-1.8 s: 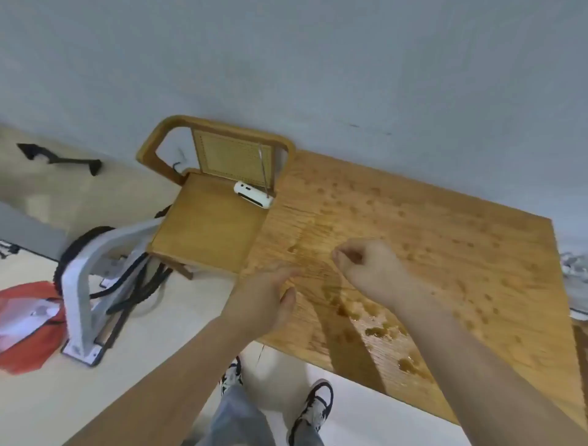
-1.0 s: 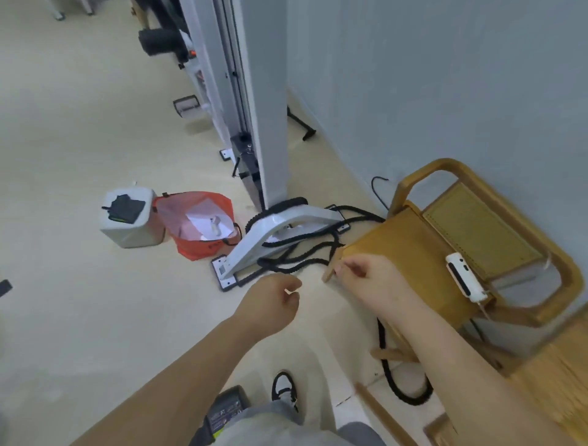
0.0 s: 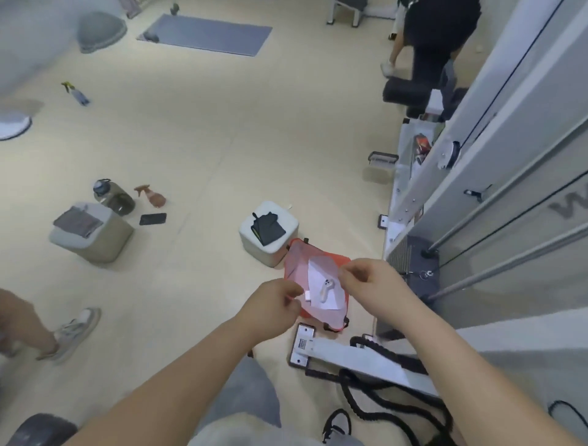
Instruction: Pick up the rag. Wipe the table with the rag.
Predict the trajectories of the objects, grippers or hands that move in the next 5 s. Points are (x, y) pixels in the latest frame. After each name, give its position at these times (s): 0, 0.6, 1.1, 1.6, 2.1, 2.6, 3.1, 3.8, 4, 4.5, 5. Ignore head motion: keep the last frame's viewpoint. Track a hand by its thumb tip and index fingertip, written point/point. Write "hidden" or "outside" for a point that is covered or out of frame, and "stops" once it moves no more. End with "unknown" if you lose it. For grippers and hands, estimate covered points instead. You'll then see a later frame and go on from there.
dark gray rag: (267, 228) (267, 228) (268, 226) (275, 247) (259, 187) (230, 104) (207, 57) (293, 79) (360, 201) outside outside
left hand: (293, 302)/(302, 293) (230, 177)/(235, 182) (248, 205)/(246, 204) (264, 221)/(263, 219) (241, 161)/(240, 159) (211, 49)/(210, 57) outside (259, 5)/outside (336, 106)/(356, 106) unknown
right hand: (343, 271)/(343, 285) (257, 153)/(253, 158) (264, 196)/(270, 200) (266, 218)/(270, 222) (247, 156)/(246, 158) (205, 45)/(205, 48) outside outside (353, 86)/(355, 91) unknown

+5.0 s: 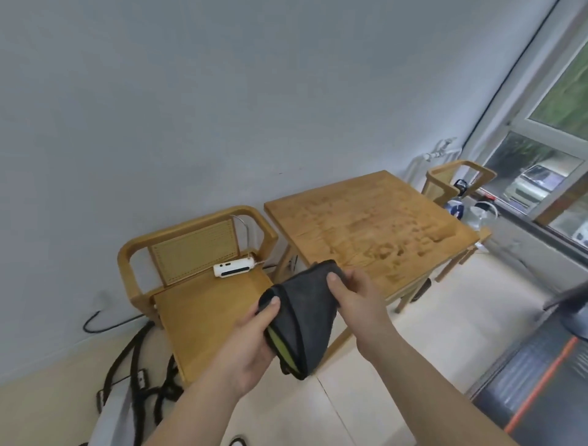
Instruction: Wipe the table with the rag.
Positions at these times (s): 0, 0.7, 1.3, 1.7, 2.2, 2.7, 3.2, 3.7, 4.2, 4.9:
dark gray rag: (302, 317) (317, 302) (338, 240) (341, 282) (329, 269) (337, 270) (348, 275) (360, 281) (370, 249) (386, 239)
left hand: (283, 300)/(288, 291) (323, 289)/(322, 294) (342, 252)/(336, 235) (337, 302)/(353, 279) (337, 291)/(341, 266) (350, 291)/(352, 265) (355, 296)/(363, 272) (348, 301)/(370, 283) (370, 265)/(383, 247) (383, 251)/(395, 239)
right hand: (330, 274)/(331, 281) (338, 270)/(333, 273) (375, 282)/(375, 272) (376, 297)/(374, 280) (373, 298)/(373, 277) (372, 294)/(373, 276) (374, 284)/(378, 267) (389, 280)/(411, 262) stops

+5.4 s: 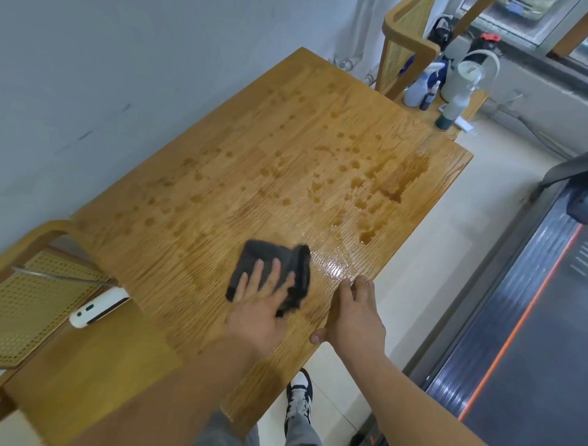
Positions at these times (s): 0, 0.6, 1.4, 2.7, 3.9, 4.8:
dark gray rag: (270, 276) (256, 339) (229, 361) (205, 264) (109, 243) (152, 190)
left hand: (284, 310)/(292, 270) (239, 373)/(270, 340) (212, 399)/(244, 363) (190, 293)/(219, 264) (119, 269)/(128, 236) (155, 211)/(169, 185)
right hand: (311, 332)/(347, 274) (310, 330)/(345, 273) (265, 333)/(281, 269) (231, 323)/(246, 252) (165, 281)/(173, 212) (175, 274)/(182, 212)

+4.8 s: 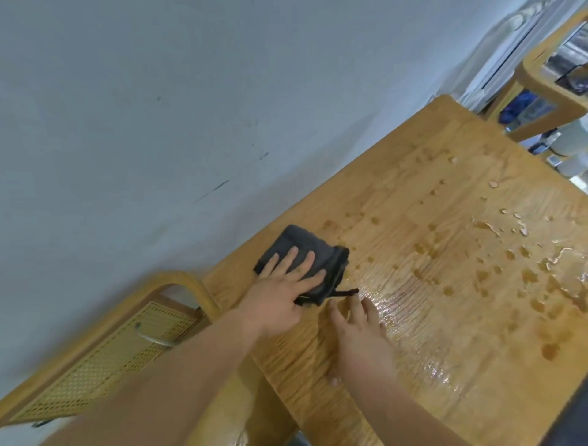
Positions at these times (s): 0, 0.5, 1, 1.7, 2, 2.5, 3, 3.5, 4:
dark gray rag: (303, 265) (273, 305) (268, 305) (367, 381) (418, 404) (427, 421) (477, 422) (544, 384) (566, 343)
left hand: (307, 292)/(323, 261) (253, 338)/(283, 305) (258, 340)/(279, 302) (394, 414)/(387, 367) (429, 444)/(432, 397) outside/(444, 407) outside/(501, 414) (565, 425)/(569, 373) (582, 379)/(581, 338)
right hand: (331, 375)/(334, 293) (330, 372)/(332, 291) (328, 380)/(329, 293) (446, 425)/(440, 385) outside/(518, 418) outside outside/(550, 445) outside outside

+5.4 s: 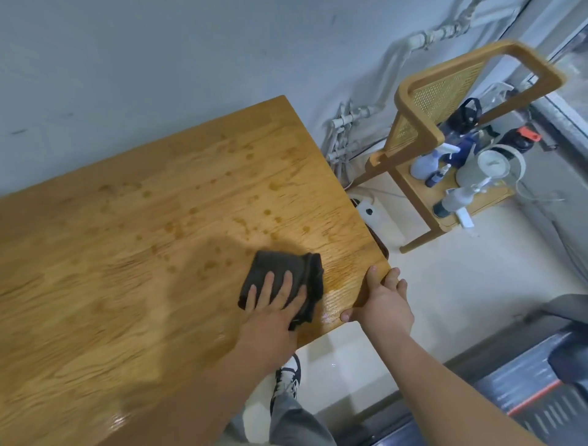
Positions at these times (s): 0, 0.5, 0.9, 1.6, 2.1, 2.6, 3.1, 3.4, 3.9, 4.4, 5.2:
dark gray rag: (282, 287) (320, 298) (341, 265) (378, 278) (311, 307) (365, 263) (357, 266) (334, 279) (294, 271) (98, 371) (166, 315)
left hand: (297, 321)/(306, 283) (309, 329)/(336, 301) (326, 295)/(360, 271) (376, 315)/(395, 289) (280, 345)/(304, 307) (263, 353)/(274, 313) (255, 339)/(256, 299) (246, 344)/(244, 303) (166, 358)/(175, 317) (10, 428)/(23, 391) (105, 327)/(112, 298)
right hand: (345, 314)/(375, 263) (362, 310)/(376, 260) (350, 310)/(370, 271) (429, 294)/(412, 294) (305, 323)/(316, 295) (340, 283)/(356, 251) (344, 277)/(345, 252) (305, 306)/(312, 279) (273, 291)/(282, 263) (51, 427)/(82, 374) (130, 356)/(151, 314)

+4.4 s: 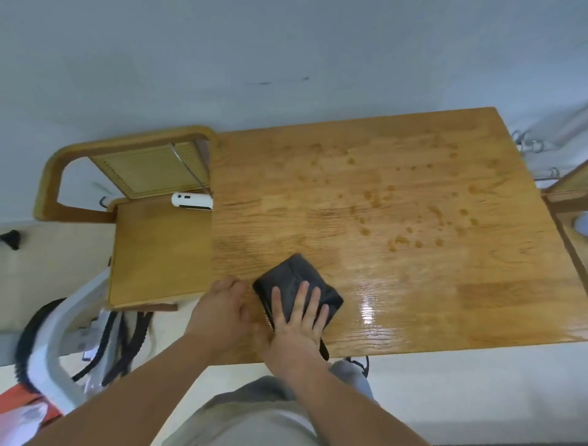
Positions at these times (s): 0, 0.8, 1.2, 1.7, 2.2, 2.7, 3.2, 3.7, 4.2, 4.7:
dark gray rag: (298, 292) (366, 268) (469, 212) (363, 225) (368, 180) (317, 198) (270, 217) (326, 154) (279, 132) (333, 125)
left hand: (244, 306)/(251, 283) (319, 258)/(321, 238) (320, 238)/(323, 214) (295, 228)/(296, 202) (282, 225)/(261, 182) (280, 221)/(259, 179) (229, 219)/(225, 178) (260, 213)/(234, 165) stops
right hand: (263, 319)/(281, 289) (332, 290)/(350, 263) (441, 226)/(455, 210) (345, 247)/(347, 224) (329, 192)/(352, 175) (309, 219)/(309, 199) (252, 244)/(256, 218) (309, 172)/(315, 155) (258, 153)/(266, 135) (322, 142)/(327, 127)

